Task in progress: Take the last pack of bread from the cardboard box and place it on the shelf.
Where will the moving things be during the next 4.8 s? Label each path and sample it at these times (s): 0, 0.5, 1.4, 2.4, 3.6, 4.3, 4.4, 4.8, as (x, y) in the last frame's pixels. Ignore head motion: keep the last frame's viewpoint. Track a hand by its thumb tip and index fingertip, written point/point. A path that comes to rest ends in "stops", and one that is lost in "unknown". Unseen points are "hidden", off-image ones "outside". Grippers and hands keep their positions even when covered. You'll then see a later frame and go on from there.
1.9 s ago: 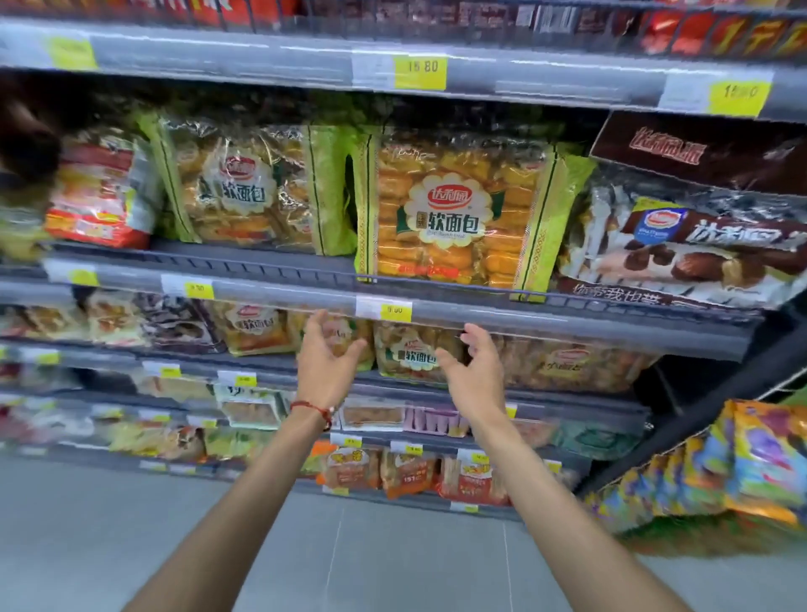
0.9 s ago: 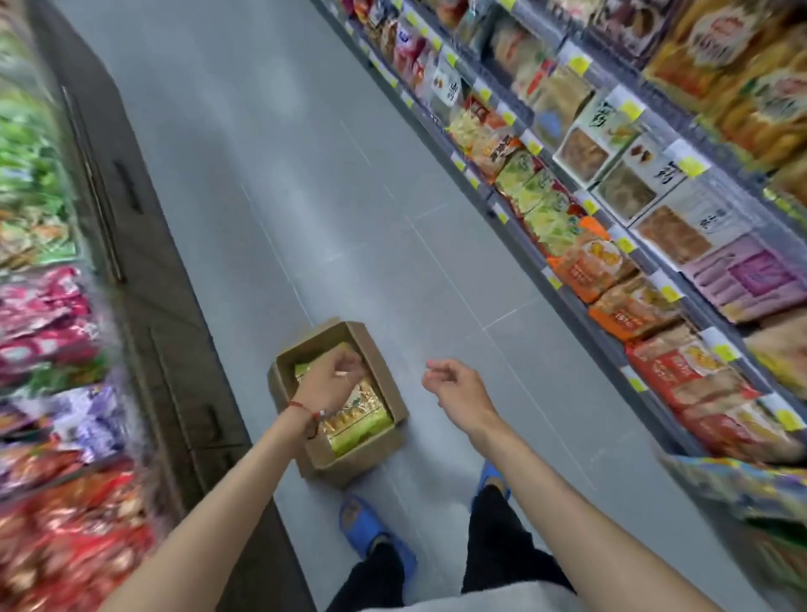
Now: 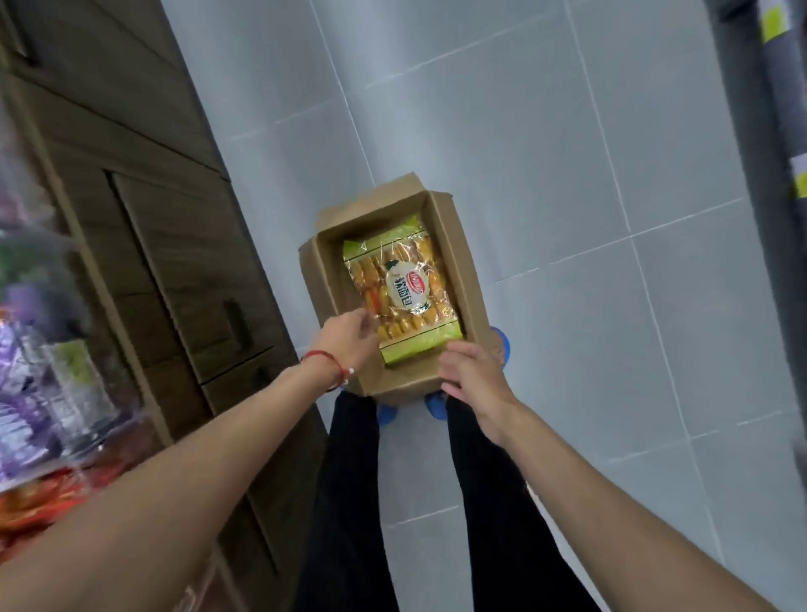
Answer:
large green-edged soft bread pack: (402, 291) (408, 296) (403, 306) (445, 311) outside hidden hidden hidden
left hand: (376, 330)/(376, 326) (384, 278)/(366, 249) (390, 256)/(375, 241) (434, 268)/(400, 255) unknown
right hand: (443, 357)/(443, 345) (417, 328)/(432, 343) (417, 314)/(430, 326) (544, 358)/(569, 358) unknown

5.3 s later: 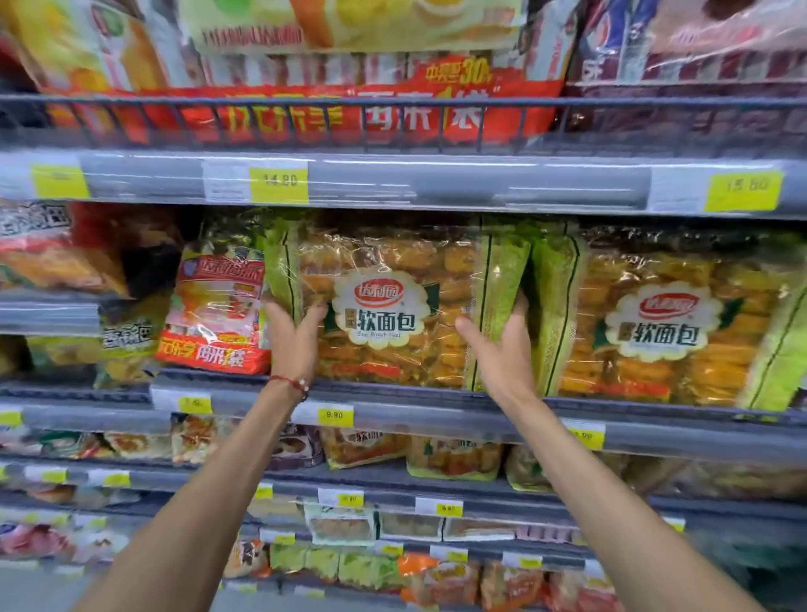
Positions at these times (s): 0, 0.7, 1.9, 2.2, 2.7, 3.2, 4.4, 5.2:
large green-edged soft bread pack: (668, 322) (668, 322) (668, 322) (668, 322) (668, 322) (668, 322) (658, 318) (652, 317)
left hand: (325, 301)/(266, 294) (279, 238)/(270, 244) (299, 358)/(296, 330) (300, 356)/(298, 336) (360, 340)/(295, 284) (358, 330)/(299, 269) (571, 283)/(539, 265) (568, 257)/(547, 256)
right hand: (453, 310)/(514, 282) (508, 227)/(511, 247) (483, 355)/(520, 331) (481, 358)/(518, 332) (435, 345)/(526, 276) (437, 334)/(520, 274) outside outside

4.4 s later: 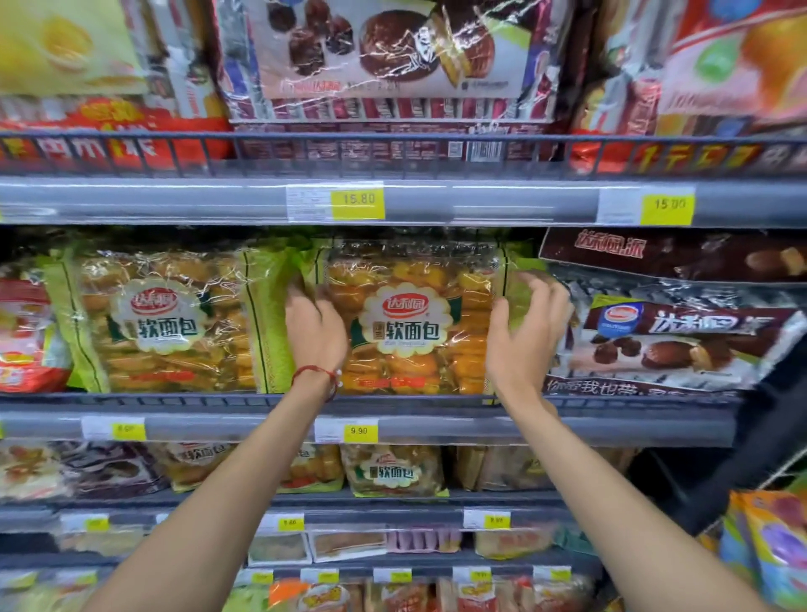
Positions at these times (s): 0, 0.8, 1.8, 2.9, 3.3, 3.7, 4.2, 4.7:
left hand: (314, 289)/(298, 275) (307, 266)/(307, 267) (339, 328)/(303, 338) (355, 368)/(298, 311) (375, 355)/(330, 288) (372, 352)/(329, 287) (376, 366)/(359, 305) (385, 362)/(369, 295)
right hand: (504, 303)/(515, 283) (532, 274)/(534, 270) (504, 335)/(510, 358) (481, 374)/(534, 321) (453, 357)/(501, 284) (452, 356)/(498, 285) (457, 362)/(477, 307) (449, 363)/(475, 300)

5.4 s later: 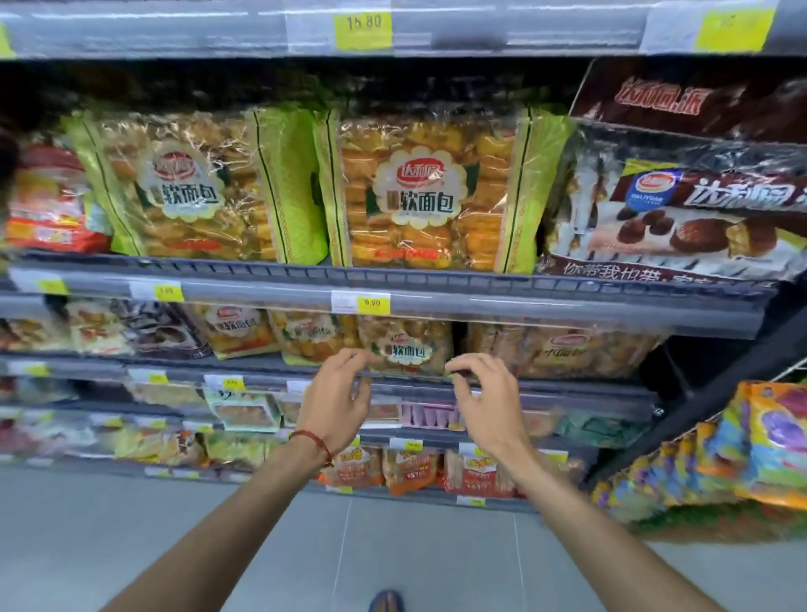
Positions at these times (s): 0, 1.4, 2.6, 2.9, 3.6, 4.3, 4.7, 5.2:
left hand: (364, 376)/(379, 360) (366, 319)/(365, 315) (385, 328)/(371, 309) (384, 329)/(367, 310) (330, 350)/(285, 334) (351, 333)/(289, 314) (352, 333)/(291, 316) (344, 340)/(288, 318)
right hand: (458, 377)/(444, 371) (443, 330)/(443, 325) (444, 329)/(461, 323) (441, 331)/(458, 324) (387, 364)/(400, 355) (386, 343)/(438, 334) (382, 340)/(436, 337) (376, 342)/(430, 337)

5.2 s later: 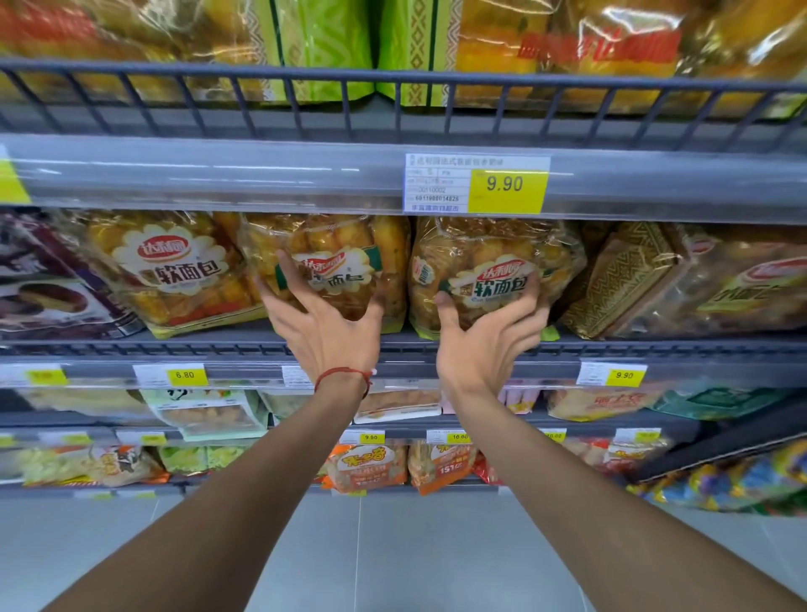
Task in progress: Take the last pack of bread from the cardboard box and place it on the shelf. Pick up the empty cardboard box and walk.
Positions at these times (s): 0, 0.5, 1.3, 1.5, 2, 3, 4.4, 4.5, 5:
left hand: (384, 290)/(279, 254) (402, 348)/(344, 312) outside unknown
right hand: (438, 291)/(532, 277) (455, 346)/(503, 326) outside outside unknown

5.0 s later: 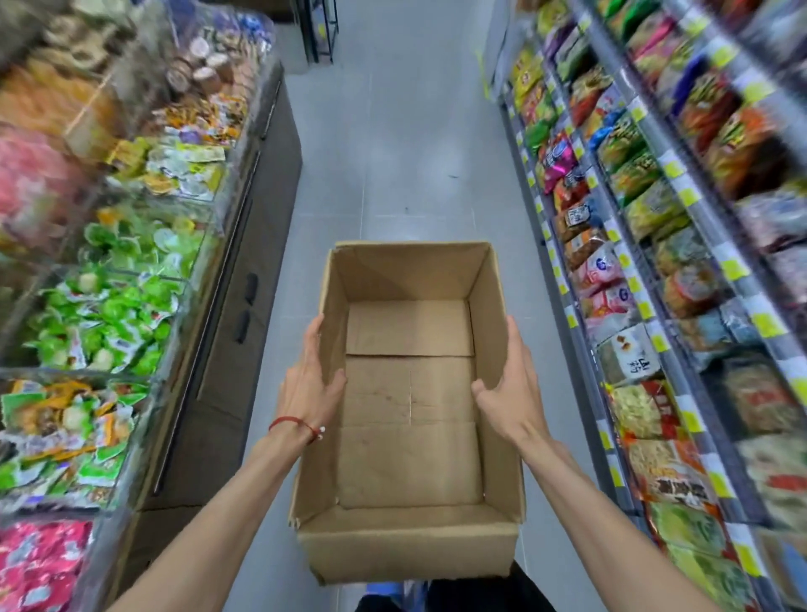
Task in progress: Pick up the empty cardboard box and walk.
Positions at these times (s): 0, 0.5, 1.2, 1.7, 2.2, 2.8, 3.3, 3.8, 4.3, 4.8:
open cardboard box: (409, 406) (427, 233) (385, 97) (375, 25) outside outside outside outside (218, 31) (233, 94)
left hand: (339, 372)/(320, 314) (378, 182)/(358, 135) (345, 47)/(328, 15) outside outside outside outside outside (205, 11)/(181, 7) (224, 83)/(201, 78)
right hand: (479, 384)/(512, 314) (479, 182)/(501, 131) (416, 42)/(432, 8) outside outside outside outside outside outside (232, 67)/(218, 60)

